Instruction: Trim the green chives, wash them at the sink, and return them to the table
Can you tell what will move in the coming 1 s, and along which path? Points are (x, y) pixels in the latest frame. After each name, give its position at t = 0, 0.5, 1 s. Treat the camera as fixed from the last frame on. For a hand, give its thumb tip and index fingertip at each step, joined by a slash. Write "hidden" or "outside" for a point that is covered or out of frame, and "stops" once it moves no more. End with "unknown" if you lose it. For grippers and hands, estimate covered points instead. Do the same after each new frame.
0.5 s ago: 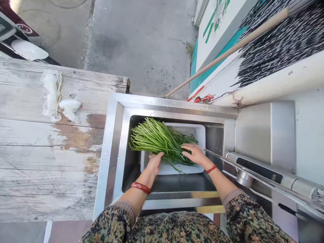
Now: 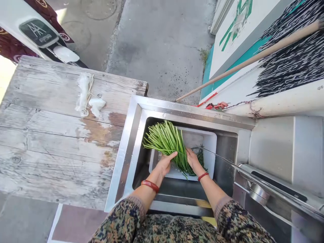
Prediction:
bunch of green chives: (171, 143) (175, 145) (182, 146)
left hand: (179, 152)/(176, 145) (170, 151)/(165, 144) (183, 155)/(183, 145)
right hand: (185, 148)/(182, 146) (193, 136)/(190, 134) (192, 142)/(187, 137)

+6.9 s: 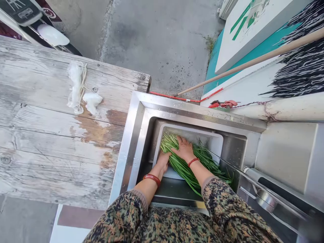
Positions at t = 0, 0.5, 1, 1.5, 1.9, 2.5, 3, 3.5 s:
bunch of green chives: (188, 162) (186, 162) (193, 165) (189, 157) (186, 157) (188, 152) (184, 149) (189, 155)
white rectangular plastic tray: (187, 155) (187, 155) (187, 155) (187, 155) (187, 155) (188, 154) (188, 156) (196, 179)
left hand: (174, 153)/(170, 147) (173, 153)/(171, 148) (178, 149)/(178, 146) unknown
right hand: (174, 148)/(178, 137) (188, 142)/(187, 135) (180, 157)/(180, 146) (202, 138)/(200, 135) (181, 151)/(183, 143) (196, 151)/(202, 139) (190, 137)/(191, 132) (197, 137)/(184, 137)

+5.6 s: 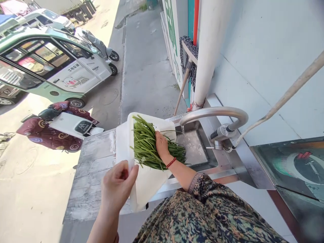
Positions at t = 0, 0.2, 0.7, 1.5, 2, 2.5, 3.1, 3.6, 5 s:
bunch of green chives: (152, 145) (159, 147) (171, 155) (176, 150) (176, 151) (178, 148) (179, 151) (183, 147) (182, 153)
white rectangular plastic tray: (149, 159) (154, 159) (168, 159) (175, 151) (178, 152) stops
left hand: (138, 167)/(129, 181) (138, 168)/(132, 178) (155, 168)/(150, 175) (169, 163)/(169, 159) (173, 158)/(173, 159) (172, 148)/(172, 149) (174, 148)/(174, 147) (190, 144)/(186, 136) unknown
right hand: (158, 133)/(152, 138) (159, 134)/(157, 138) (171, 153)/(171, 147) (182, 153)/(180, 151) (173, 142)/(173, 137) (178, 156)/(175, 151) (176, 148)/(175, 145) (192, 139)/(189, 138) (178, 140)/(179, 140)

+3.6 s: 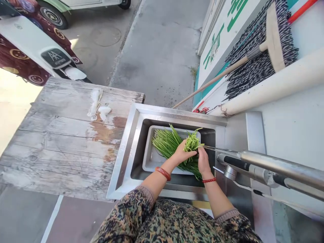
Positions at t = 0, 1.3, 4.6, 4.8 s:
bunch of green chives: (183, 150) (174, 151) (165, 152) (164, 152)
right hand: (198, 147)/(194, 142) (176, 135)/(175, 135) (169, 154)/(165, 155) (173, 162)/(172, 165)

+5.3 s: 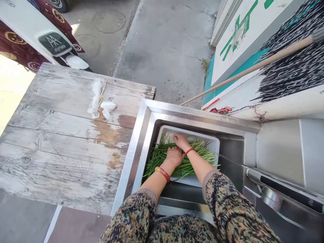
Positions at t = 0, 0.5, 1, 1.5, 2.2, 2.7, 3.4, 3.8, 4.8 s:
bunch of green chives: (177, 161) (179, 164) (176, 162) (179, 160) (179, 161) (176, 164) (182, 172) (174, 164) (189, 190)
left hand: (184, 155)/(181, 151) (186, 170)/(185, 163) (186, 173)/(184, 158) (184, 148)/(186, 141) (188, 149)/(184, 141) (195, 160)/(188, 149) (187, 163)/(185, 150) (190, 184)/(192, 159) unknown
right hand: (173, 137)/(172, 137) (169, 141)/(169, 140) (203, 150)/(208, 149) (190, 144)/(186, 141) (206, 164)/(202, 162) (205, 170)/(201, 169) (192, 156)/(190, 153) (207, 162)/(203, 158) unknown

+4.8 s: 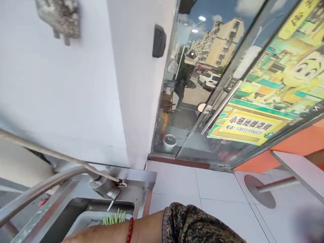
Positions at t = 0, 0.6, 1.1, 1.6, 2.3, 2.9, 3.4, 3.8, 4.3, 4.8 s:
glass door with cartoon poster and steel handle: (256, 95) (256, 95) (256, 95) (256, 95) (256, 95) (256, 95) (265, 86) (257, 87) (250, 92) (241, 88)

